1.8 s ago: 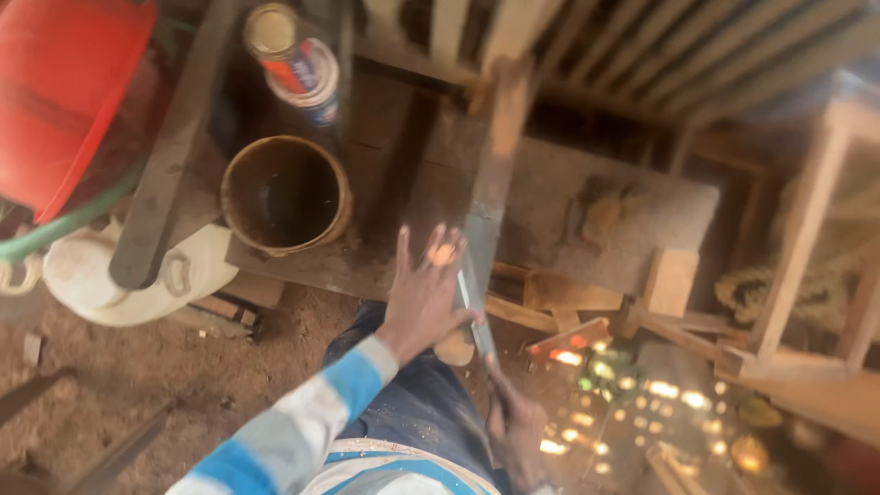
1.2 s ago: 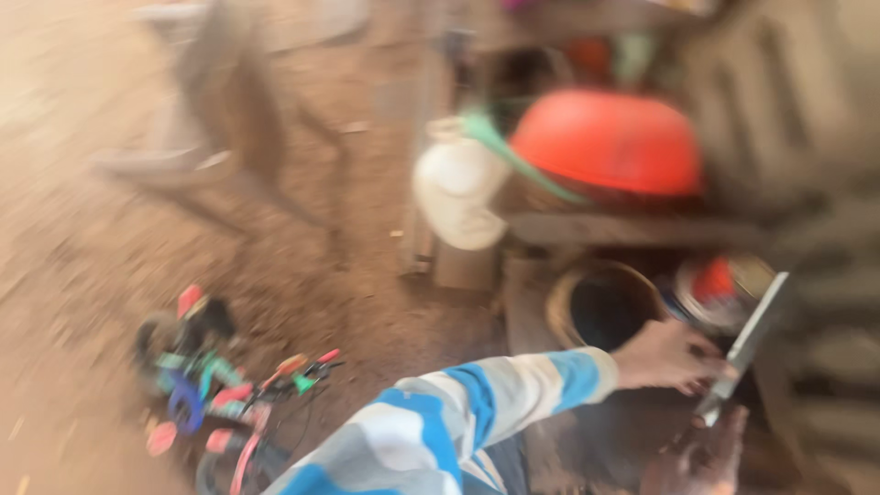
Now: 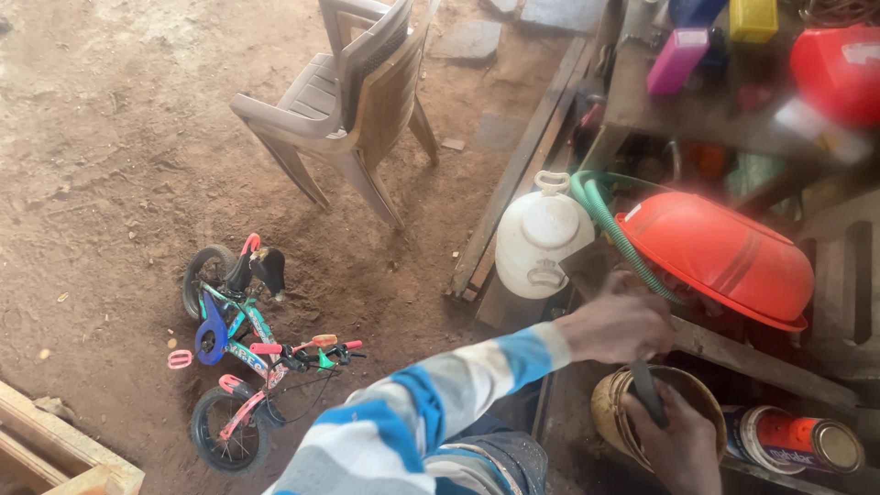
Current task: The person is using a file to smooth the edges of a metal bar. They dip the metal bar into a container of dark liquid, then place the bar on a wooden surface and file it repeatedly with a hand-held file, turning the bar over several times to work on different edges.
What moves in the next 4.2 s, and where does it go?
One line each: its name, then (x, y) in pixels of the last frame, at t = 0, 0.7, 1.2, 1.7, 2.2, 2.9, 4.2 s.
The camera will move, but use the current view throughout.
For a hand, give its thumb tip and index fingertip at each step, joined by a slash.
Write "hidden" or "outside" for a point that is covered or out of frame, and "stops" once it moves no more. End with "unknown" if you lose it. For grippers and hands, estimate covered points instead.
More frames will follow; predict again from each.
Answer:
long flat metal bar: (641, 371) (645, 354) (687, 364) (710, 472) outside outside outside
left hand: (645, 355)/(654, 358) (657, 302)/(629, 295) (704, 323)/(703, 302) (760, 437)/(759, 427) outside outside outside
right hand: (625, 398)/(645, 373) (640, 382)/(655, 363) (692, 419)/(686, 392) outside outside outside outside

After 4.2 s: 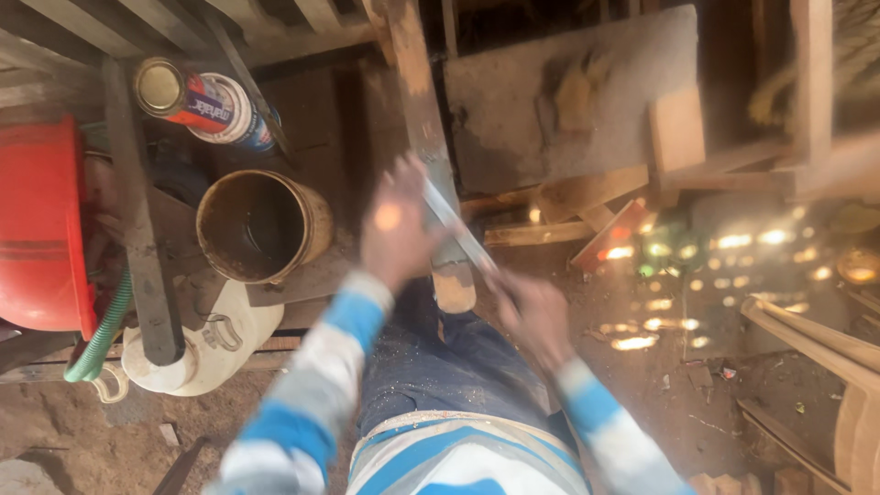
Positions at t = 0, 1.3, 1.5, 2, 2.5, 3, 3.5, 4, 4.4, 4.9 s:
long flat metal bar: (454, 223) (454, 258) (437, 213) (327, 188) (184, 212) (152, 235) (189, 216) (62, 247) (103, 271) hidden
left hand: (464, 232)/(408, 155) (456, 270)/(398, 199) (443, 209)/(385, 148) (285, 155)/(295, 137) (26, 162)/(70, 138) outside/(19, 186) (163, 208)/(160, 172) outside outside (158, 260)/(150, 251)
right hand: (499, 288)/(488, 268) (509, 321)/(492, 298) (487, 266)/(478, 253) (397, 257)/(399, 200) (313, 262)/(296, 237) (297, 273)/(279, 242) (309, 272)/(288, 234) (252, 282)/(228, 232) (231, 251)/(185, 197) (323, 220)/(326, 215)

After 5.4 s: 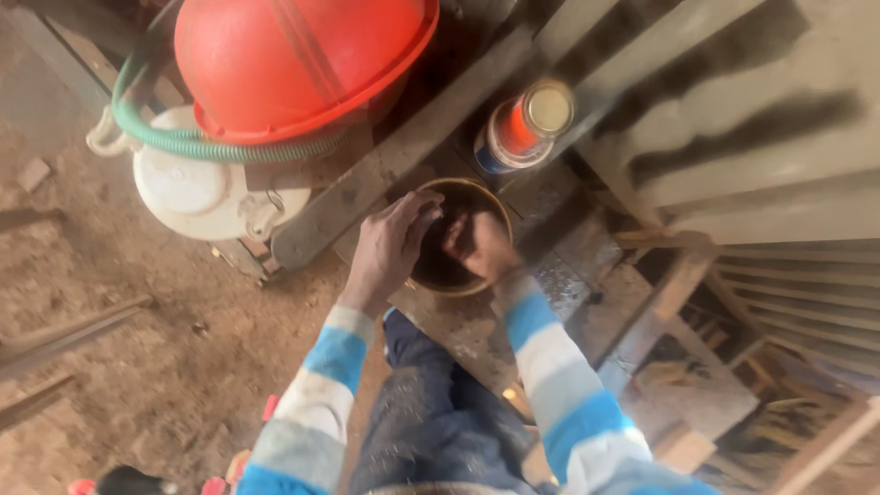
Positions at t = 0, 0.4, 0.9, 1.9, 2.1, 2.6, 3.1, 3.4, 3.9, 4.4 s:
long flat metal bar: hidden hidden (457, 232) hidden hidden hidden hidden (537, 214) (725, 210) (622, 255)
left hand: (434, 214)/(436, 198) (466, 229)/(463, 225) (460, 228)/(449, 211) (471, 226)/(478, 210) (494, 245)/(498, 232) (489, 245)/(488, 236) (493, 244)/(481, 237) (502, 240)/(494, 226) (486, 232)/(491, 218) (568, 180)/(567, 185)
right hand: (472, 208)/(461, 207) (495, 193)/(476, 202) (497, 183)/(475, 199) (516, 203)/(508, 211) (535, 205)/(515, 219) (502, 224)/(493, 224) (500, 245)/(501, 237) (600, 194)/(603, 182) outside (741, 352)/(754, 360)

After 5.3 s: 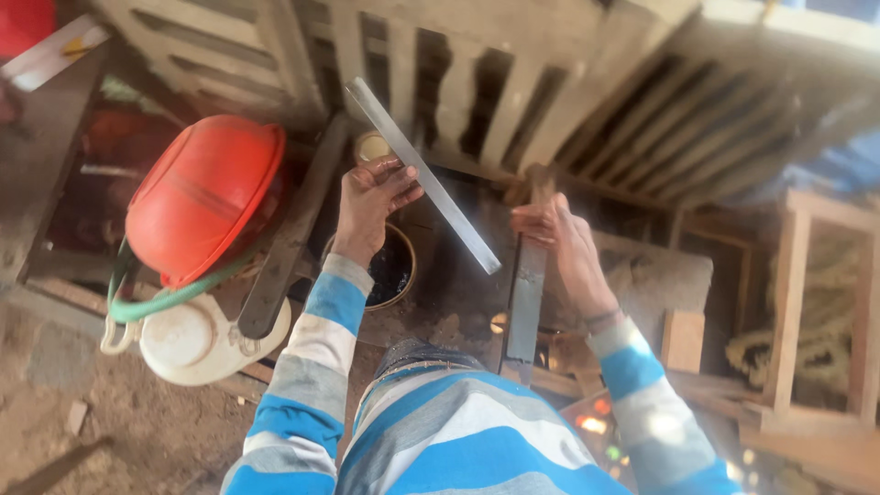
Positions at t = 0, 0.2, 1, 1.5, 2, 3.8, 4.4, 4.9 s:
long flat metal bar: (424, 176) (446, 177) (497, 165) (513, 190) (521, 192) (661, 319) (662, 315) (663, 312)
left hand: (409, 172)/(409, 163) (431, 168)/(433, 159) (497, 153)/(489, 155) (488, 135)/(482, 151) (501, 145)/(496, 151) (593, 211)/(593, 203) (607, 221)/(599, 199) (661, 194)/(642, 180)
right hand: (551, 202)/(511, 215) (521, 201)/(481, 230) (552, 188)/(534, 223) (565, 236)/(556, 234) (564, 257)/(550, 254) (676, 343)/(678, 355) (680, 363)/(689, 374) (687, 348)/(679, 366)

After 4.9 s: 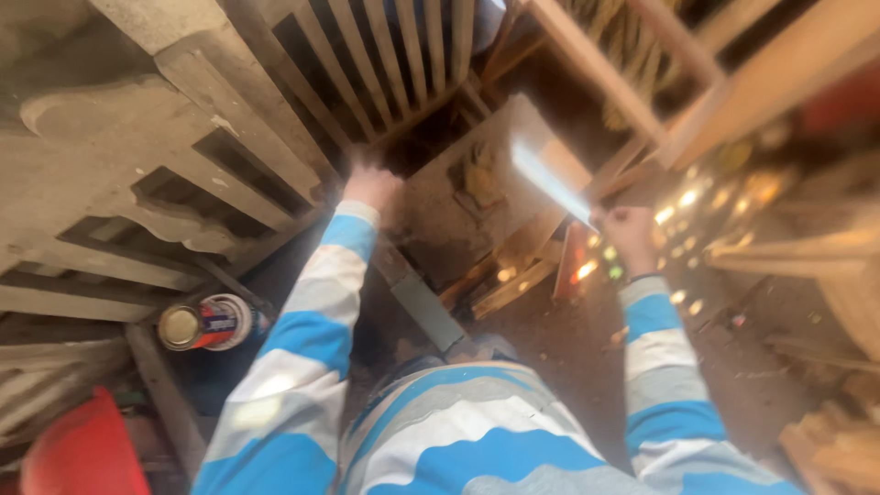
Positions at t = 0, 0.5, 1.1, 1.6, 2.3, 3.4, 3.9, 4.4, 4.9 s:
long flat metal bar: (557, 188) (543, 220) (244, 245) (300, 263) (449, 256) (302, 245) (368, 253) (376, 256) (377, 262)
left hand: (426, 135)/(413, 128) (377, 221)/(390, 215) (444, 116)/(450, 109) (436, 81)/(441, 72) (384, 62)/(392, 56) (379, 89)/(391, 87) (370, 106)/(380, 103) (359, 118)/(369, 112) (354, 123)/(367, 118)
right hand: (599, 201)/(607, 220) (573, 221)/(582, 234) (359, 261)/(380, 274) (391, 278)/(418, 288) (518, 281)/(527, 287) (394, 268)/(424, 290) (446, 275)/(472, 298) (455, 279)/(483, 302) (453, 285)/(483, 307)

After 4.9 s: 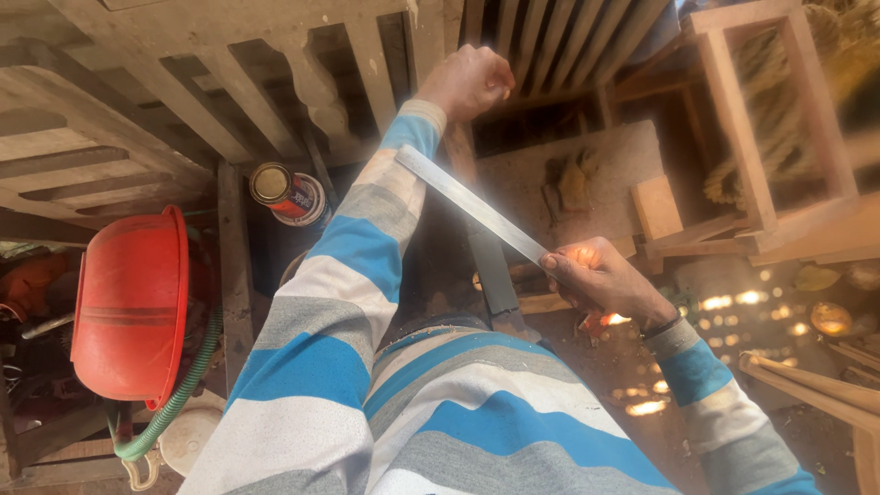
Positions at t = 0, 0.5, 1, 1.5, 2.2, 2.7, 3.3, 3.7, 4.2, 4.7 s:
long flat metal bar: (480, 210) (478, 212) (479, 217) (292, 187) (397, 244) (495, 201) (284, 222) (387, 249) (424, 193) (276, 232)
left hand: (500, 81)/(511, 83) (492, 83)/(499, 81) (481, 87)/(488, 85) (500, 103)/(507, 102) (493, 72)/(499, 67) (482, 77)/(487, 73) (464, 101)/(468, 97) (441, 102)/(444, 96) (434, 99)/(439, 98) (457, 113)/(465, 112)
right hand: (546, 258)/(559, 290) (544, 260)/(556, 289) (551, 262)/(559, 292) (414, 239)/(412, 260) (485, 276)/(486, 294) (558, 246)/(535, 250) (433, 255)/(405, 242) (483, 278)/(463, 259) (507, 261)/(489, 234) (379, 264)/(393, 286)

